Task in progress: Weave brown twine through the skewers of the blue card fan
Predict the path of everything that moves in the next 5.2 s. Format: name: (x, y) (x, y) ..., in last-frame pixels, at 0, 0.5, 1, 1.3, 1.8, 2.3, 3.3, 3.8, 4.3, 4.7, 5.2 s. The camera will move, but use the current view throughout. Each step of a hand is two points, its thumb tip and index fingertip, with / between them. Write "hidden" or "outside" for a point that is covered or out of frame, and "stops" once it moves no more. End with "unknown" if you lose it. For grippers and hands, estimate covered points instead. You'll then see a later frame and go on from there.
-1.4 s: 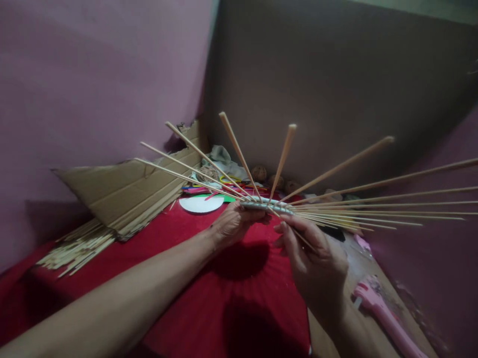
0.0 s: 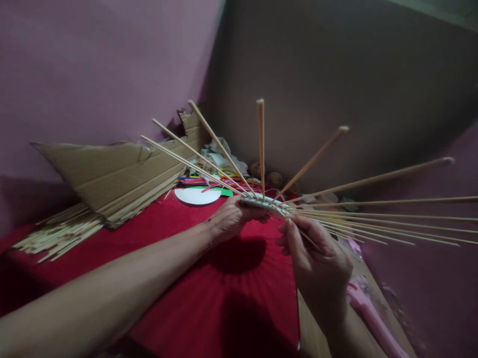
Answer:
blue card fan with skewers: (264, 204) (264, 202) (269, 208) stops
short wooden stick: (303, 234) (299, 232) (288, 232) (285, 230) (279, 232) (281, 233) (285, 235) (286, 234) (280, 234) (289, 236) (291, 237)
left hand: (268, 214)/(269, 207) (266, 210)/(268, 208) (270, 216)/(271, 213) (271, 217)/(270, 212) (269, 216)/(268, 208) (271, 217)/(273, 207) (279, 216)/(279, 206) (273, 219)/(275, 213) stops
right hand: (289, 228)/(286, 220) (291, 230)/(287, 223) (282, 229)/(277, 221) (281, 227)/(273, 223) (275, 234)/(270, 229) (275, 232)/(272, 224) (279, 232)/(275, 225) (278, 232)/(275, 224) (277, 235)/(274, 227) (284, 233)/(280, 226) (285, 233)/(281, 228)

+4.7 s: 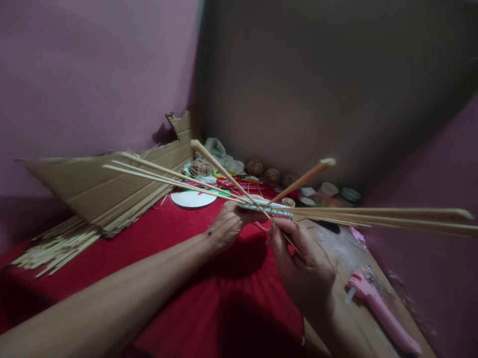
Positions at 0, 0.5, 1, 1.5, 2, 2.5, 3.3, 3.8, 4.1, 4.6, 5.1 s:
blue card fan with skewers: (264, 208) (265, 208) (265, 209) (266, 210) (266, 209) (246, 181) (284, 147) (248, 159) (247, 162) (251, 160) (333, 170)
short wooden stick: (282, 233) (284, 233) (270, 232) (273, 232) (274, 231) (261, 237) (268, 249) stops
left hand: (267, 214)/(269, 208) (267, 214)/(266, 210) (269, 214)/(269, 208) (271, 215)/(273, 202) (269, 216)/(271, 205) (239, 184)/(238, 184) (257, 209)/(256, 201) unknown
right hand: (277, 230)/(273, 223) (278, 229)/(273, 225) (265, 233)/(262, 225) (266, 233)/(266, 223) (270, 233)/(263, 224) (272, 256)/(260, 249) (289, 154)/(283, 155) (259, 161)/(251, 158) (257, 165)/(250, 164) (261, 167)/(253, 167) (342, 175)/(333, 178)

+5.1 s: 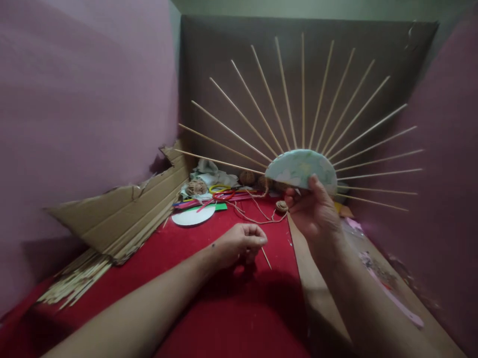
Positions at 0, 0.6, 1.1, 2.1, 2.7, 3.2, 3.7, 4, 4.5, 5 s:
blue card fan with skewers: (301, 170) (280, 202) (276, 205) (271, 204) (256, 192) (260, 197) (261, 190) (264, 193) (264, 188) (269, 196)
left hand: (267, 240)/(264, 240) (258, 217)/(258, 210) (258, 220)/(260, 216) (256, 212)/(257, 218) (247, 201)/(251, 203) (254, 211)/(257, 208) (255, 217)/(255, 199) (253, 218)/(261, 203) (249, 216)/(254, 193) (247, 211)/(247, 198)
right hand: (309, 174)/(304, 177) (287, 205)/(287, 204) (280, 211)/(284, 204) (278, 212)/(276, 208) (265, 222)/(275, 189) (267, 217)/(282, 184) unknown

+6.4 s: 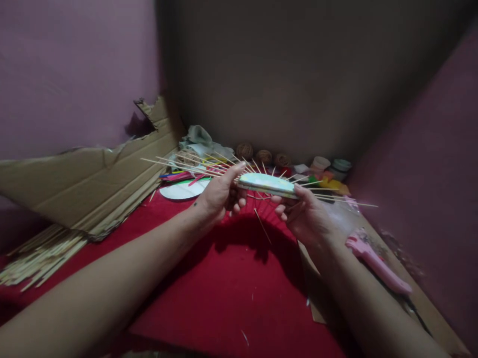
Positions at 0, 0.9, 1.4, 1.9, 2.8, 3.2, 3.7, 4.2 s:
blue card fan with skewers: (267, 185) (271, 185) (276, 182) (274, 181) (273, 182) (274, 184) (266, 173) (263, 170)
left hand: (242, 164)/(244, 191) (249, 171)/(249, 188) (250, 176)/(249, 188) (249, 175)/(249, 187) (252, 179)/(251, 190) (255, 178)/(256, 188) (245, 173)/(245, 175) (237, 172)/(238, 173)
right hand: (293, 186)/(281, 187) (295, 186)/(287, 188) (307, 178)/(281, 179) (311, 178)/(281, 179) (295, 186)/(279, 185) (295, 187)/(280, 187) (291, 193)/(281, 189) (298, 187)/(290, 194)

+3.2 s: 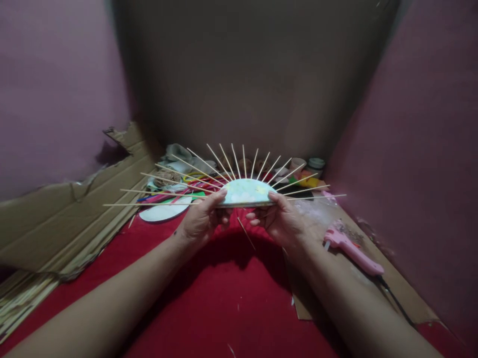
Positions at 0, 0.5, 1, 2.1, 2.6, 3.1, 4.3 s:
blue card fan with skewers: (247, 193) (238, 184) (235, 181) (245, 189) (248, 191) stops
left hand: (227, 191)/(231, 200) (218, 187)/(219, 189) (211, 187)/(213, 187) (230, 201)/(231, 192) (237, 209)/(239, 203) (232, 197)/(230, 208) (230, 197)/(225, 213)
right hand: (267, 193)/(255, 195) (263, 199)/(256, 197) (268, 193)/(263, 200) (265, 196)/(259, 197) stops

